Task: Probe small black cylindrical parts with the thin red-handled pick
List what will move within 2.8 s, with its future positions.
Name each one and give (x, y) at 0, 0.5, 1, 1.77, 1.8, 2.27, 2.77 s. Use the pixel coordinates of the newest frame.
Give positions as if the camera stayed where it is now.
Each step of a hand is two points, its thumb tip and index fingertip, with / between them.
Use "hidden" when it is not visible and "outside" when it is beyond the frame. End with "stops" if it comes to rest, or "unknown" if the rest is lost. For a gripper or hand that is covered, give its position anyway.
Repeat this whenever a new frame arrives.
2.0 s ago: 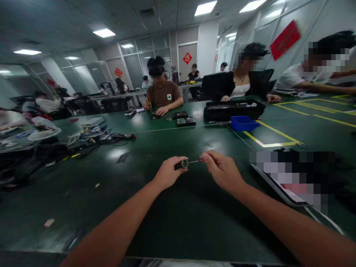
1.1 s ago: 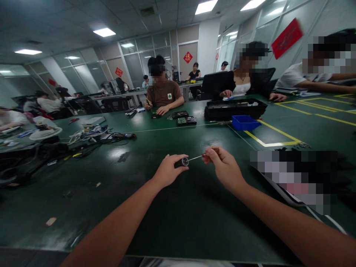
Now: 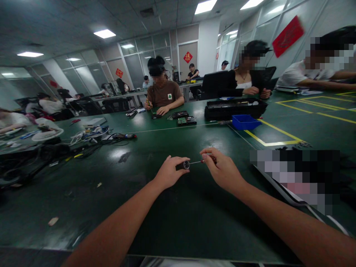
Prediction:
thin red-handled pick: (200, 162) (200, 160) (199, 159) (200, 156) stops
left hand: (188, 170)/(190, 160) (188, 169)/(190, 158) (187, 167)/(188, 157) (185, 167)/(187, 158) (185, 167)/(187, 158) (186, 169)/(186, 163) (189, 171)/(186, 168)
right hand: (203, 156)/(199, 155) (208, 153)/(205, 158) (203, 154)/(203, 154) (208, 148)/(206, 152) stops

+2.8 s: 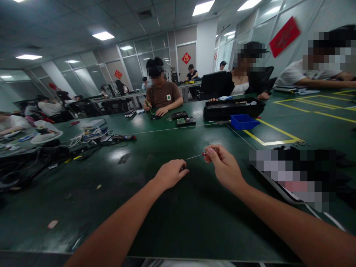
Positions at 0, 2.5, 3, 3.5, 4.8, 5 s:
small black cylindrical part: hidden hidden hidden (51, 173) (181, 164) (181, 162)

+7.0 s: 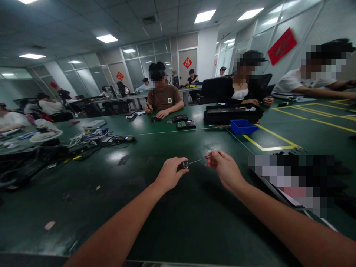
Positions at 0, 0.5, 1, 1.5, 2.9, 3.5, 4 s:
small round metal cap: (185, 164) (186, 166) (186, 167) (183, 166) (190, 170) (190, 170) hidden

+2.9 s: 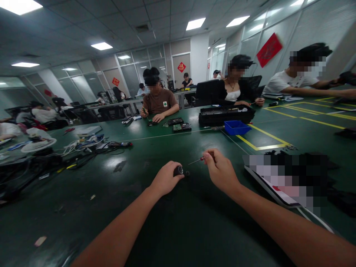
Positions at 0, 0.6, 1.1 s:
left hand: (183, 176)/(183, 169) (183, 171)/(183, 166) (183, 169)/(181, 167)

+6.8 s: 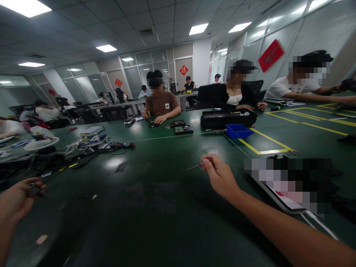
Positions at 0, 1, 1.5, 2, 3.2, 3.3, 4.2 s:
small black cylindrical part: (34, 191) (185, 175) (181, 172) (181, 173) (182, 171) stops
left hand: (37, 185)/(41, 180) (186, 183)/(191, 170) (183, 177)/(188, 168) (185, 177)/(188, 167) (186, 177)/(188, 166) (186, 177)/(189, 166) (186, 174)/(188, 162)

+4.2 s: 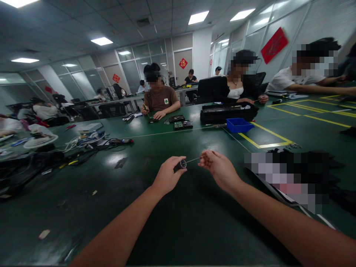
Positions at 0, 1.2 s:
small round metal cap: (183, 164) (190, 169)

